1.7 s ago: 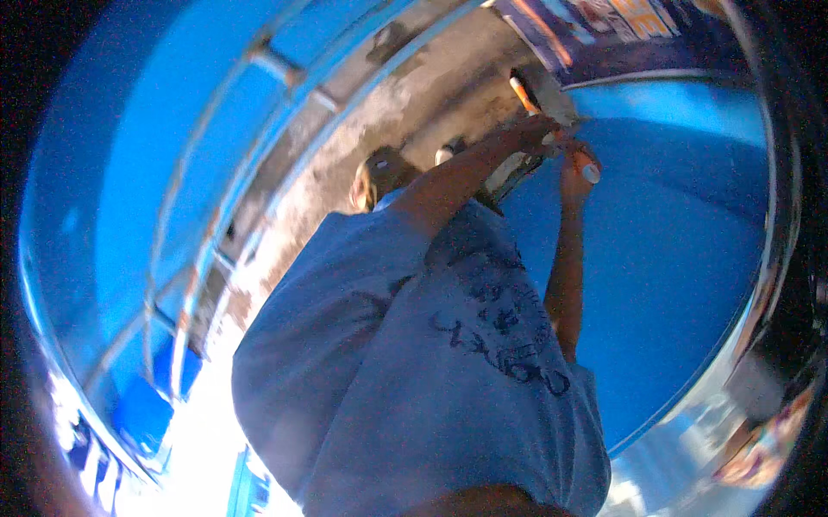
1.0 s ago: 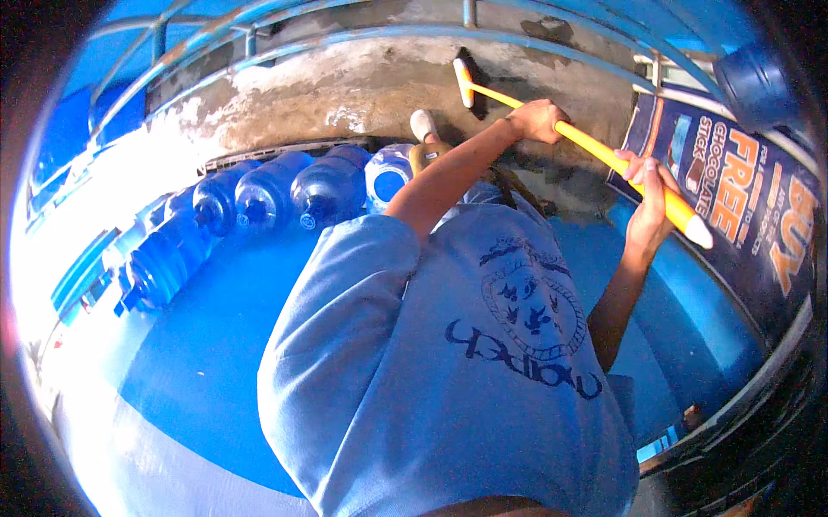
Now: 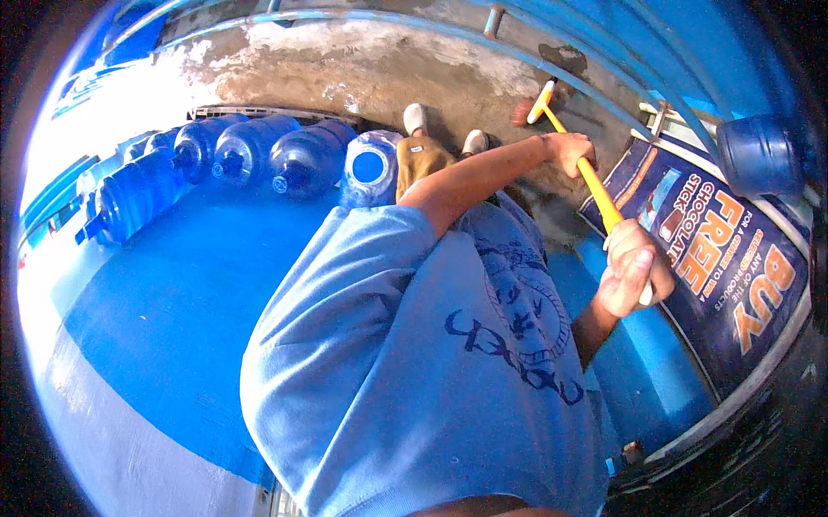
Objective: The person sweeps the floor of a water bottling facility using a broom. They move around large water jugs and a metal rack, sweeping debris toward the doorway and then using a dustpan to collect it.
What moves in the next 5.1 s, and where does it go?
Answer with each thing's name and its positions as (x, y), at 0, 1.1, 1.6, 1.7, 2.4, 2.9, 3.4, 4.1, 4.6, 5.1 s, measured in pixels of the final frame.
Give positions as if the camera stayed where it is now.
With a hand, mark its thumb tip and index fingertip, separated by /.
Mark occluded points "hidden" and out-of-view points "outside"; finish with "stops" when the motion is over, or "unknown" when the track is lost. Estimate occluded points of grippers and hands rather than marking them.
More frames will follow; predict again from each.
yellow-handled broom: (585, 168) (413, 64) (586, 197) (579, 223) (574, 185) (550, 175) (495, 151) (490, 135) (447, 64) (547, 70)
left hand: (579, 174)/(583, 168) (410, 73)/(404, 69) (566, 198)/(567, 192) (559, 225)/(560, 223) (543, 224)/(546, 219) (554, 171)/(554, 175) (509, 156)/(505, 158) (490, 118)/(491, 122) (432, 72)/(410, 50) (569, 67)/(552, 79)
right hand: (648, 261)/(631, 275) (578, 90)/(563, 116) (682, 344)/(670, 319) (618, 353)/(624, 332) (542, 218)/(543, 216) (525, 225)/(539, 214) (508, 265)/(522, 242) (503, 206)/(509, 180) (576, 137)/(546, 135) unknown

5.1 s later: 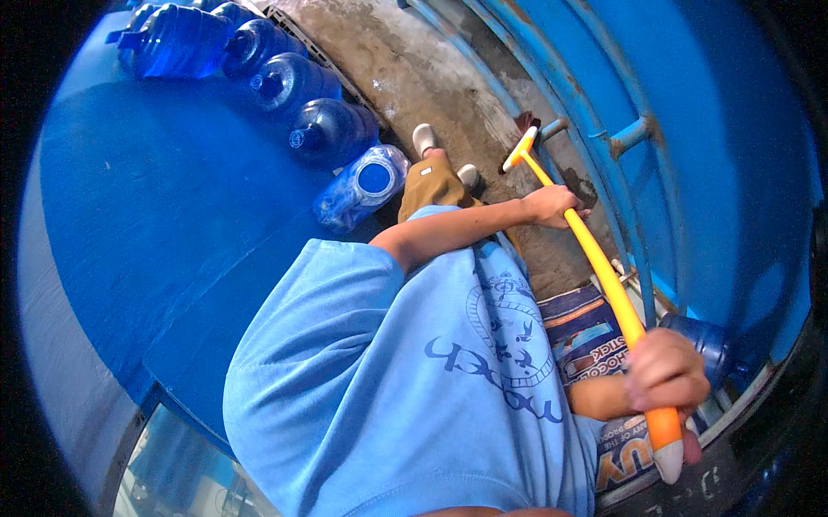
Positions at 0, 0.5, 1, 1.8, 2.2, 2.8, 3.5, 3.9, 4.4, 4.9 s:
yellow-handled broom: (576, 226) (533, 145) (403, 64) (421, 30) (443, 38) outside outside outside outside outside
left hand: (585, 219)/(567, 217) (564, 176)/(549, 180) (444, 81)/(435, 87) (451, 52)/(441, 60) (444, 80)/(450, 74) (346, 10)/(337, 14) (453, 45)/(458, 44) (389, 5)/(393, 5) outside outside
right hand: (683, 466)/(645, 414) (804, 356)/(722, 228) (341, 42)/(367, 47) outside outside outside outside outside outside unknown

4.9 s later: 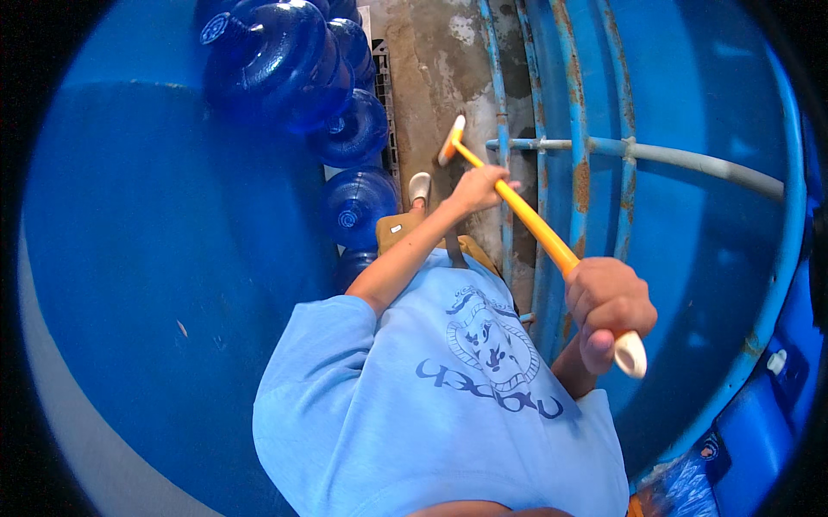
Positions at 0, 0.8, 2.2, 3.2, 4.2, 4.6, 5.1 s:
yellow-handled broom: (512, 199) (496, 172) (546, 298) (493, 327) (445, 335) (446, 312) (445, 295)
left hand: (517, 190)/(500, 185) (485, 175)/(485, 164) (507, 283)/(509, 275) (466, 302)/(476, 306) (433, 324)/(437, 326) (432, 297)/(438, 298) (428, 286)/(435, 285)
right hand: (587, 345)/(588, 329) (551, 269)/(576, 249) (594, 413)/(602, 398) (463, 444)/(490, 421) (369, 409)/(387, 406) (380, 374)/(400, 369) (373, 363)/(395, 357)

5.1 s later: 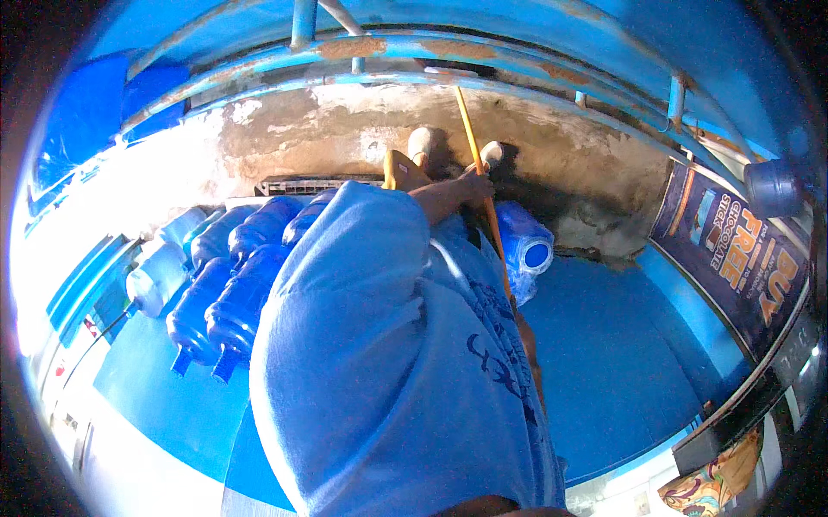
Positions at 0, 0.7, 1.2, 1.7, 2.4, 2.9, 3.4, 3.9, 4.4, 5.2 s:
yellow-handled broom: (489, 207) (465, 212) (566, 224) (498, 139) (390, 141) (415, 144) (332, 105) (391, 146) (577, 258) (644, 240)
left hand: (481, 210)/(484, 202) (451, 202)/(452, 193) (565, 228)/(562, 219) (492, 136)/(487, 133) (391, 135)/(385, 133) (427, 136)/(419, 133) (339, 107)/(341, 103) (394, 145)/(389, 141) (557, 242)/(566, 233) (602, 194)/(608, 187)
right hand: (505, 320)/(511, 298) (545, 331)/(544, 297) (646, 416)/(663, 388) (604, 225)/(611, 188) (489, 192)/(494, 165) (519, 252)/(522, 202) (372, 115)/(378, 101) (566, 239)/(548, 180) (627, 466)/(656, 428) (672, 394)/(685, 372)

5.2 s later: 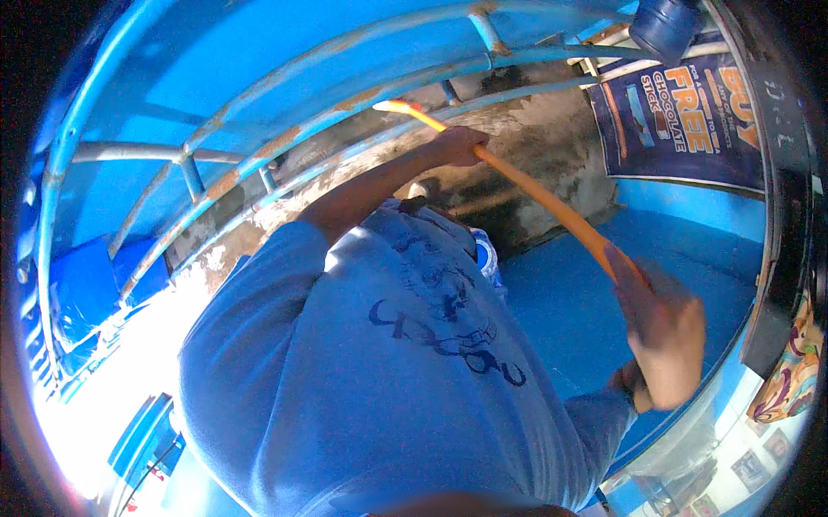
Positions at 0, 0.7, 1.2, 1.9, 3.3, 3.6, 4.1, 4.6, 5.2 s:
yellow-handled broom: (502, 167) (566, 186) (635, 156) (615, 132) (617, 90) (625, 108) (635, 102) (628, 94) (621, 94)
left hand: (475, 161)/(479, 152) (541, 180)/(553, 173) (605, 139)/(609, 133) (610, 136)/(601, 128) (616, 94)/(612, 88) (638, 117)/(634, 114) (619, 105)/(620, 98) (613, 96)/(614, 88) (609, 96)/(606, 92)
right hand: (629, 294)/(617, 254) (642, 387)/(657, 341) (682, 263)/(686, 230) (646, 166)/(644, 152) (704, 93)/(700, 109) (769, 174)/(754, 176) (737, 135)/(720, 136) (703, 96)/(691, 106) (676, 86)/(671, 98)

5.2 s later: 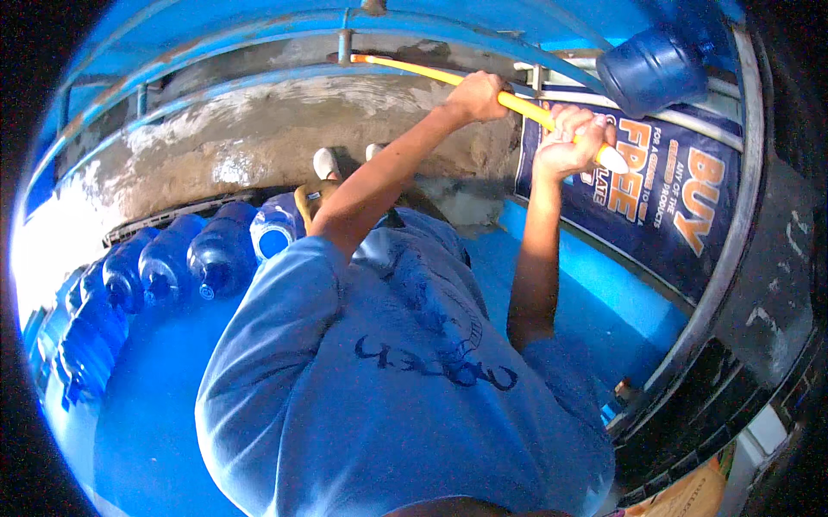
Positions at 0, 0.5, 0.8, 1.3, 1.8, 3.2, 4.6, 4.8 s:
yellow-handled broom: (512, 102) (575, 129) (591, 190) (532, 200) (486, 193) (429, 158) (94, 168) (92, 180)
left hand: (505, 103)/(506, 96) (566, 131)/(564, 121) (589, 186)/(576, 176) (531, 204)/(525, 198) (486, 199)/(489, 190) (449, 153)/(439, 144) (141, 106)/(151, 110) (153, 116)/(155, 111)
right hand: (604, 118)/(586, 132) (675, 222)/(659, 206) (693, 284)/(660, 269) (588, 219)/(586, 224) (480, 233)/(481, 241) (633, 268)/(595, 241) unknown

